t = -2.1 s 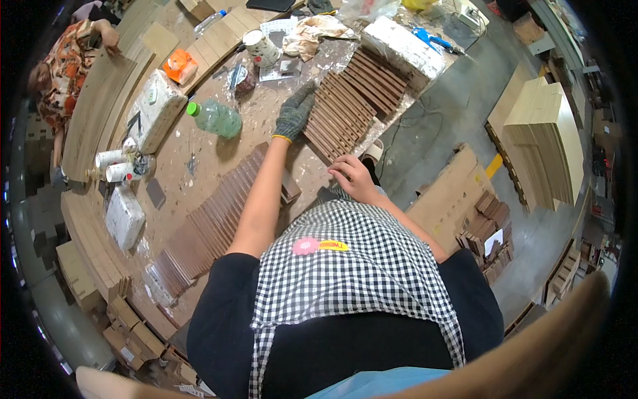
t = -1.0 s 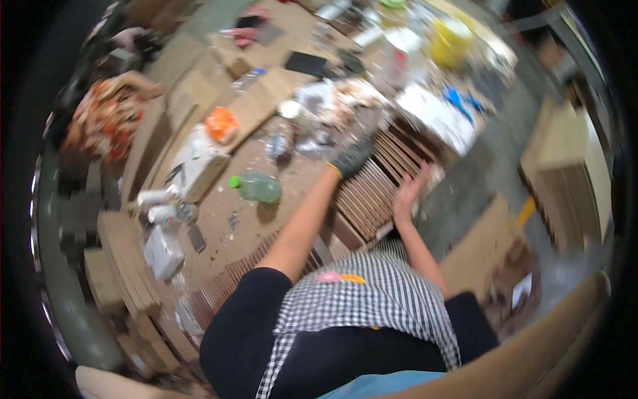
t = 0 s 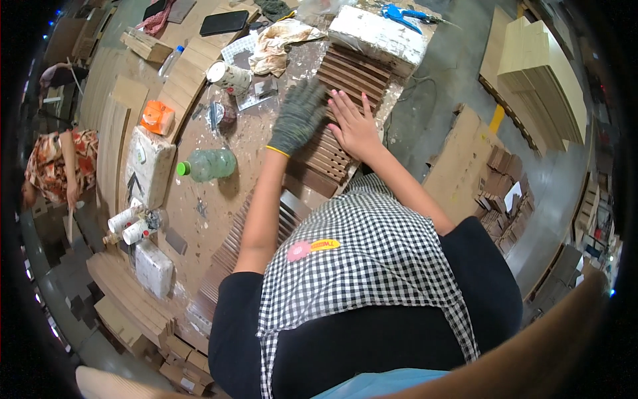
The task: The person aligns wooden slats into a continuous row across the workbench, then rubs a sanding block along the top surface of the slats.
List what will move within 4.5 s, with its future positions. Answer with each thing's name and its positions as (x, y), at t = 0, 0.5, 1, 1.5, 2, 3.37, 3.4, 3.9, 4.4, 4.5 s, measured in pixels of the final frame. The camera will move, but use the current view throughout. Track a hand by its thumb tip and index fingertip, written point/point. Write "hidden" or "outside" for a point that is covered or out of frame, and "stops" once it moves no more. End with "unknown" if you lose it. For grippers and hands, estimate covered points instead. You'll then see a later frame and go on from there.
bunch of brown wooden slats: (331, 140) (330, 147) (329, 146) (331, 153) (328, 145) (330, 154) (331, 152) (330, 143) (328, 137) (328, 136)
left hand: (322, 111)/(322, 87) (318, 117)/(312, 92) (311, 137)/(298, 112) (314, 138)/(304, 117) (288, 177)/(281, 156) (293, 168)/(286, 144) (295, 168)/(289, 143) (306, 190)/(290, 146) (306, 176)/(290, 131) (305, 177)/(290, 131)
right hand: (333, 126)/(332, 102) (328, 137)/(334, 111) (343, 155)/(357, 131) (342, 166)/(354, 138) (330, 200)/(327, 189) (329, 199)/(343, 180) (329, 199)/(350, 177) (325, 200)/(341, 176) (325, 191)/(341, 168) (324, 191)/(333, 168)

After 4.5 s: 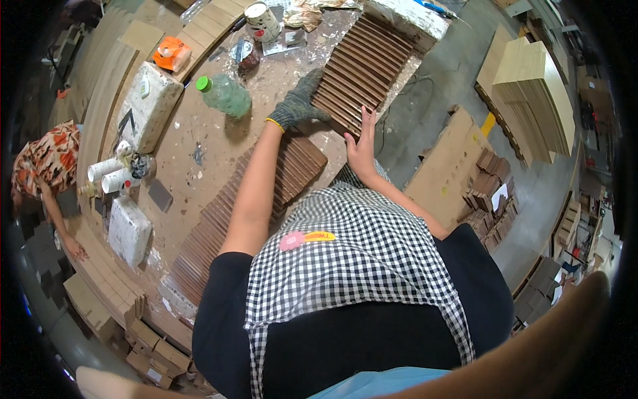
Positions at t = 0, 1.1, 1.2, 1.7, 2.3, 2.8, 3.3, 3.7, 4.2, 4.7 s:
small bunch of brown wooden slats: (304, 159) (304, 159) (304, 159) (303, 151) (318, 128) (320, 126) (321, 130) (320, 141) (308, 154) (308, 154)
brown wooden slat: hidden hidden hidden hidden hidden (317, 152) (317, 152) (317, 152) (304, 146) (302, 152)
left hand: (329, 118)/(321, 72) (333, 81)/(330, 57) (325, 72)/(319, 53) (289, 170)/(283, 119) (312, 140)/(294, 99) (308, 130)/(294, 90) (302, 129)/(294, 100) (296, 131)/(287, 106) (281, 162)/(276, 130) (285, 157)/(273, 127)
right hand: (347, 134)/(364, 108) (367, 97)/(387, 84) (370, 99)/(391, 84) (339, 125)/(349, 103) (323, 175)/(325, 138) (344, 152)/(345, 131) (340, 158)/(345, 138) (342, 169)/(344, 148) (313, 185)/(321, 154) (317, 189)/(319, 165)

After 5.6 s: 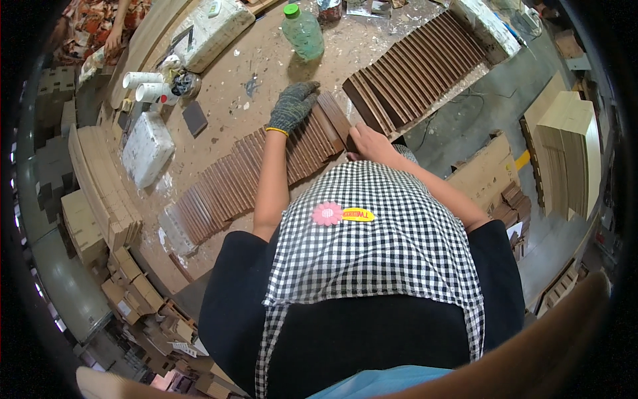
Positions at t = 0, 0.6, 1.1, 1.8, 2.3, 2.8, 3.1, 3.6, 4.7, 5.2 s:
brown wooden slat: (337, 120) (350, 114) (352, 108) (360, 110) (365, 114) (369, 115) (369, 115) hidden hidden hidden
bunch of brown drilled slats: (314, 140) (314, 140) (314, 140) (314, 140) (314, 140) (322, 124) (329, 146) (329, 125) (326, 143) (335, 153)
left hand: (317, 95)/(315, 85) (325, 99)/(325, 82) (324, 99)/(323, 75) (338, 91)/(339, 79) (348, 95)/(351, 69) (313, 107)/(304, 87) (335, 116)/(328, 99) (310, 101)/(299, 87) (312, 175)/(311, 158) (322, 167)/(313, 150)
right hand: (351, 157)/(354, 138) (364, 132)/(355, 129) (371, 128)/(363, 129) (380, 144)/(394, 146) (384, 136)/(396, 143) (350, 154)/(345, 123) (350, 164)/(335, 136) (359, 153)/(343, 124) (358, 183)/(357, 165) (368, 205)/(365, 191)

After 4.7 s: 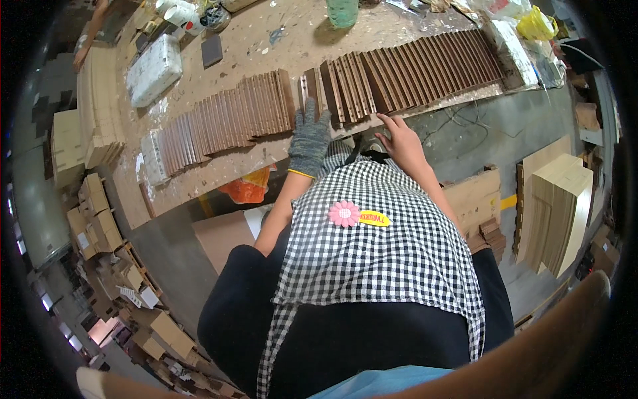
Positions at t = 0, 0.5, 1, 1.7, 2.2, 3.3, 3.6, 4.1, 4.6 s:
small bunch of brown wooden slats: (390, 80) (390, 80) (390, 80) (390, 80) (387, 64) stops
bunch of brown drilled slats: (347, 90) (358, 95) (352, 84) (363, 70) (362, 74) (359, 78) (362, 87) (348, 92) (348, 92)
bunch of brown drilled slats: (271, 103) (271, 103) (271, 103) (271, 103) (271, 103) (271, 103) (271, 103) (271, 103) (297, 111)
left hand: (325, 129)/(326, 111) (340, 117)/(332, 97) (334, 59)/(337, 48) (354, 41)/(355, 26) (368, 22)/(373, 13) (370, 11)/outside (350, 72)/(350, 34) (297, 44)/(296, 22) (284, 132)/(272, 80)
right hand: (379, 136)/(380, 116) (389, 162)/(387, 145) (328, 159)/(311, 143) (378, 95)/(400, 87) (434, 73)/(442, 76) (446, 78)/(451, 74) (371, 120)/(381, 118) (365, 114)/(374, 112) (299, 149)/(298, 107)

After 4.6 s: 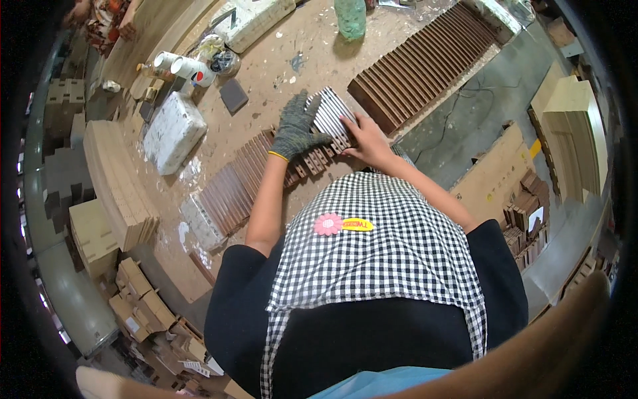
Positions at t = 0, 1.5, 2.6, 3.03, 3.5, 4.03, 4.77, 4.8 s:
bunch of brown drilled slats: (380, 102) (380, 102) (380, 102) (380, 102) (380, 102) (380, 102) (365, 105) (366, 105)
bunch of brown drilled slats: (327, 128) (324, 138) (333, 138) (329, 128) (333, 135) stops
left hand: (330, 140)/(316, 96) (314, 166)/(304, 149) (312, 147)/(299, 134) (312, 137)/(299, 120) (314, 109)/(310, 88) (326, 116)/(326, 100) (343, 89)/(342, 75) (346, 90)/(344, 76)
right hand: (344, 153)/(342, 117) (347, 167)/(340, 147) (347, 166)/(342, 161) (344, 157)/(338, 150) (359, 170)/(361, 169) (341, 157)/(359, 173) (373, 134)/(383, 141) (373, 132)/(380, 139)

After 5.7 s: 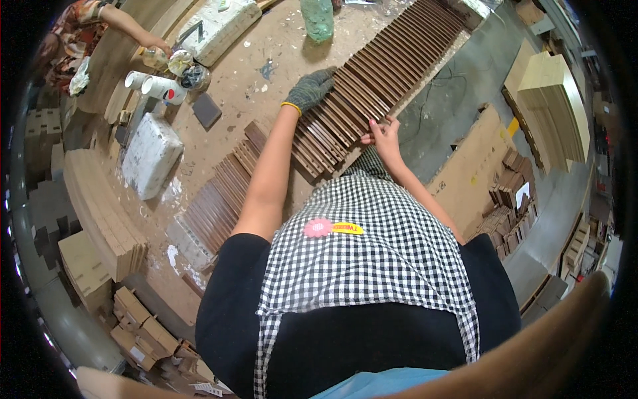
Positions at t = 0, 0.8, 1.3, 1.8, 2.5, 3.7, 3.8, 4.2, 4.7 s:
bunch of brown drilled slats: (357, 100) (343, 130) (290, 148) stops
flat brown wooden slat: (259, 141) (259, 141) (259, 141) (259, 141) (259, 141) (257, 148) (251, 148) (240, 155) (216, 141)
left hand: (335, 81)/(333, 70) (348, 93)/(352, 78) (333, 151)/(333, 123) (332, 171)/(335, 147) (212, 215)/(199, 209) (226, 205)/(218, 188) (230, 201)/(222, 182) (224, 204)/(224, 195) (240, 195)/(245, 185)
right hand: (372, 120)/(386, 116) (380, 134)/(388, 132) (408, 158)/(410, 154) (355, 179)/(352, 173) (337, 174)/(328, 168) (257, 180)/(262, 168) (251, 176)/(255, 165) (236, 181)/(244, 171) (213, 156)/(214, 142)

